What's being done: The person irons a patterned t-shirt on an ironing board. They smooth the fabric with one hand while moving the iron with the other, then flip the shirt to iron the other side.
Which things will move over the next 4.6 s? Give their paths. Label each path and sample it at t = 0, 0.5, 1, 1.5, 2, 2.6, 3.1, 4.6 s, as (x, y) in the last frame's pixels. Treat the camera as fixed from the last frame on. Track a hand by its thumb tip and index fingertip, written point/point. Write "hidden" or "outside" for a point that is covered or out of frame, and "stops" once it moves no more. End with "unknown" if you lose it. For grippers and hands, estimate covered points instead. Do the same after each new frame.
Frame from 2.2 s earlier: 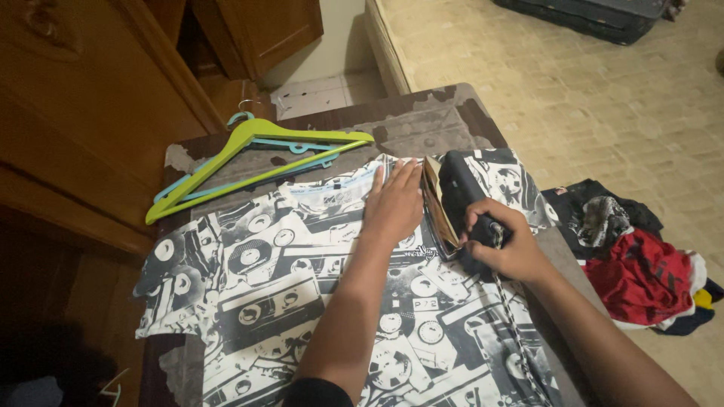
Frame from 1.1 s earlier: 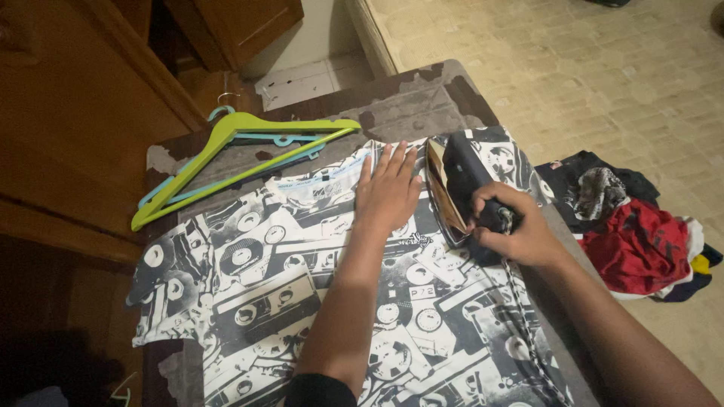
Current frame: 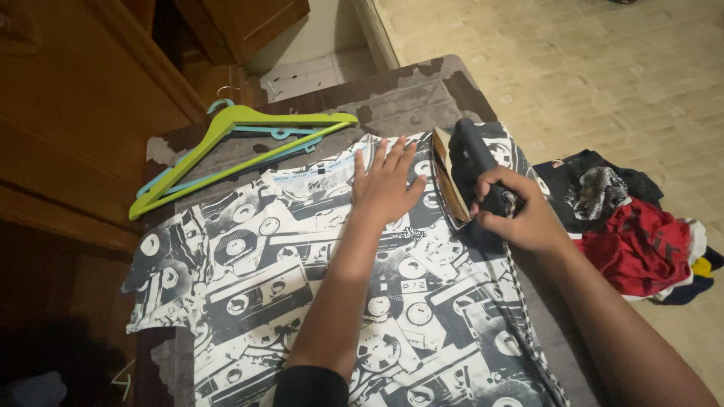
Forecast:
black clothes iron: (469, 182) (473, 178) (478, 177) (484, 176) (490, 173) (493, 168) (503, 169) (521, 166)
left hand: (421, 178)/(410, 143) (426, 169)/(410, 143) (432, 170)/(426, 139) (437, 171)/(433, 139) (444, 172)/(431, 140) (445, 172)/(433, 138) (447, 172)/(435, 140) (454, 175)/(442, 140)
right hand: (479, 219)/(483, 200) (486, 218)/(488, 200) (493, 216)/(498, 198) (505, 212)/(507, 193) (510, 211)/(512, 192) (509, 207)/(513, 188) (519, 208)/(524, 188) (539, 205)/(546, 184)

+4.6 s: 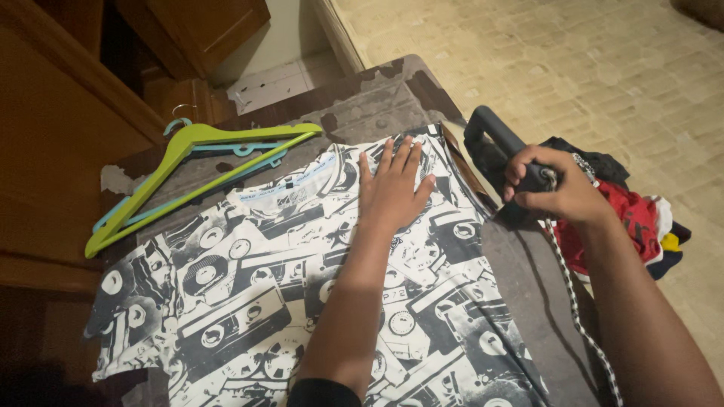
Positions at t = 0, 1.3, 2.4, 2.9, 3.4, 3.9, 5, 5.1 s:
black clothes iron: (496, 163) (502, 160) (516, 160) (523, 158) (528, 156) (525, 154) (491, 157) (496, 159)
right hand: (518, 201)/(521, 180) (521, 196)/(526, 175) (539, 193)/(543, 171) (546, 191)/(551, 170) (555, 186)/(562, 161) (537, 190)/(541, 175) (507, 177)/(509, 128) (511, 182)/(512, 128)

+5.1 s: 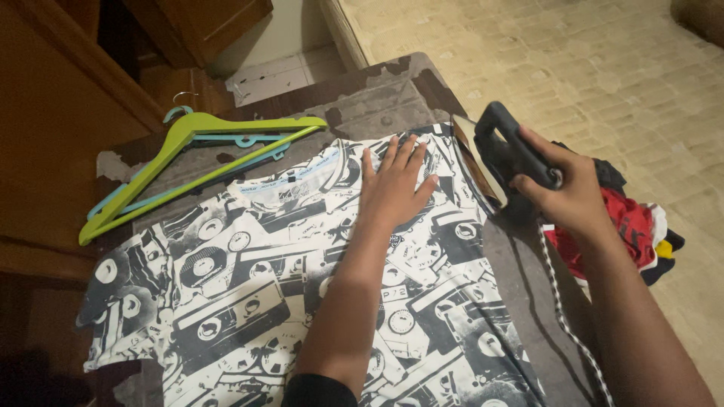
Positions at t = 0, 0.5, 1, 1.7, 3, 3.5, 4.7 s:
black clothes iron: (505, 162) (505, 164) (505, 164) (508, 166) (475, 164) (470, 165) (469, 173)
left hand: (435, 177)/(421, 141) (433, 176)/(420, 142) (432, 175)/(416, 140) (419, 168)/(400, 135) (419, 167)/(400, 134) (411, 167)/(399, 134) (418, 168)/(403, 134)
right hand: (518, 185)/(523, 130) (522, 182)/(523, 132) (526, 186)/(526, 134) (532, 188)/(531, 138) (500, 186)/(491, 134) (502, 188)/(489, 140) (498, 192)/(484, 142)

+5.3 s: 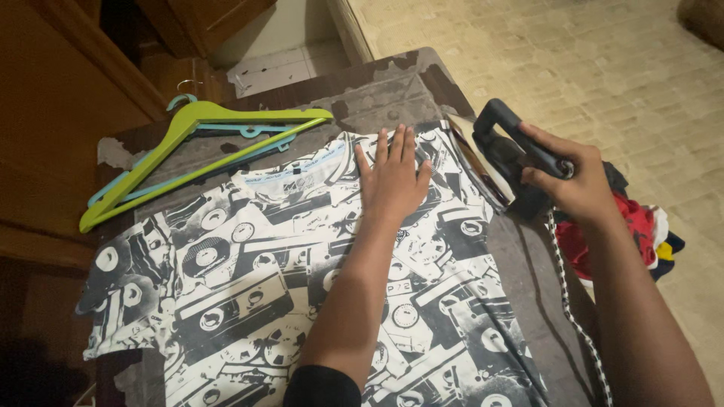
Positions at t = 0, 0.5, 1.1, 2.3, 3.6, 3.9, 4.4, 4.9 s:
black clothes iron: (503, 159) (541, 151) (422, 200) (437, 178) (460, 222) (469, 230) (468, 218) (441, 182)
left hand: (427, 162)/(407, 129) (408, 161)/(406, 131) (366, 140)/(366, 119) (392, 165)/(377, 131) (394, 166)/(381, 133) (395, 166)/(382, 133) (387, 174)/(388, 143) (388, 174)/(390, 144)
right hand: (535, 178)/(526, 130) (547, 169)/(556, 131) (440, 243)/(448, 228) (445, 222)/(456, 208) (469, 280)/(480, 266) (480, 287)/(491, 275) (476, 271)/(488, 260) (445, 229)/(455, 216)

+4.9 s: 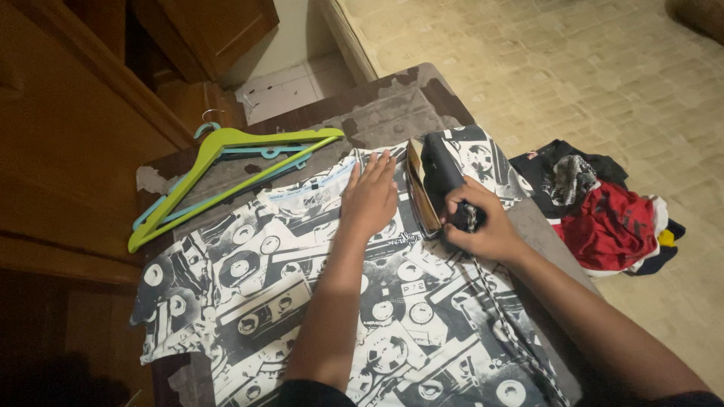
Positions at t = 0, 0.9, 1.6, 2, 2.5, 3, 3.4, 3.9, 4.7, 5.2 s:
black clothes iron: (441, 187) (447, 275) (476, 275) (480, 269) (479, 285) (477, 281) (486, 310) (498, 307) (503, 315) (499, 314)
left hand: (393, 183)/(392, 157) (399, 185)/(394, 157) (402, 196)/(388, 162) (416, 324)/(394, 268) (425, 389)/(399, 315) (445, 405)/(423, 327) outside/(422, 334) outside/(423, 334) outside/(257, 391) (403, 379)/(370, 324)
right hand: (449, 227)/(456, 215) (465, 333)/(471, 319) (480, 327)/(490, 313) (482, 320)/(494, 309) (484, 346)/(492, 335) (474, 338)/(484, 326) (485, 375)/(496, 363) (498, 370)/(507, 357) (508, 387)/(520, 375) (509, 393)/(503, 320)

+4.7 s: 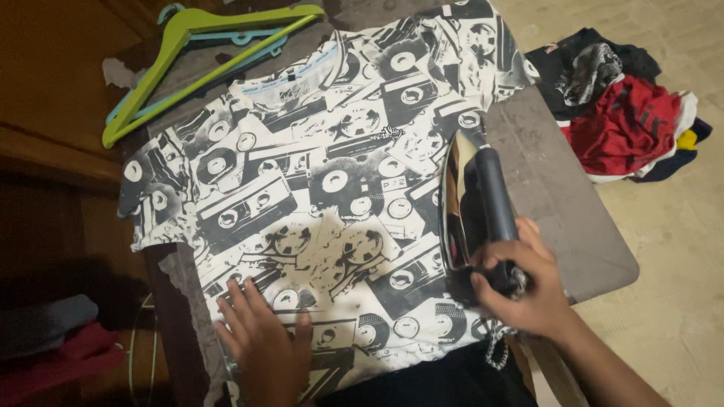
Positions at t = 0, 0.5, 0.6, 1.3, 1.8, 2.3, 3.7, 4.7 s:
black clothes iron: (482, 210) (476, 207) (477, 210) (475, 249) (488, 232) (498, 219) (470, 255) (482, 198)
left hand: (305, 306)/(242, 284) (378, 272)/(345, 220) (394, 277)/(374, 225) (418, 230)/(407, 185) (421, 232)/(409, 182) (422, 236)/(409, 186) (413, 228)/(408, 185) (413, 231)/(406, 185)
right hand: (479, 277)/(491, 266) (477, 280)/(479, 213) (475, 277)/(472, 238) (488, 328)/(487, 315) (502, 305)/(502, 293) (510, 288)/(510, 275) (495, 326)/(495, 313) (500, 259)/(505, 246)

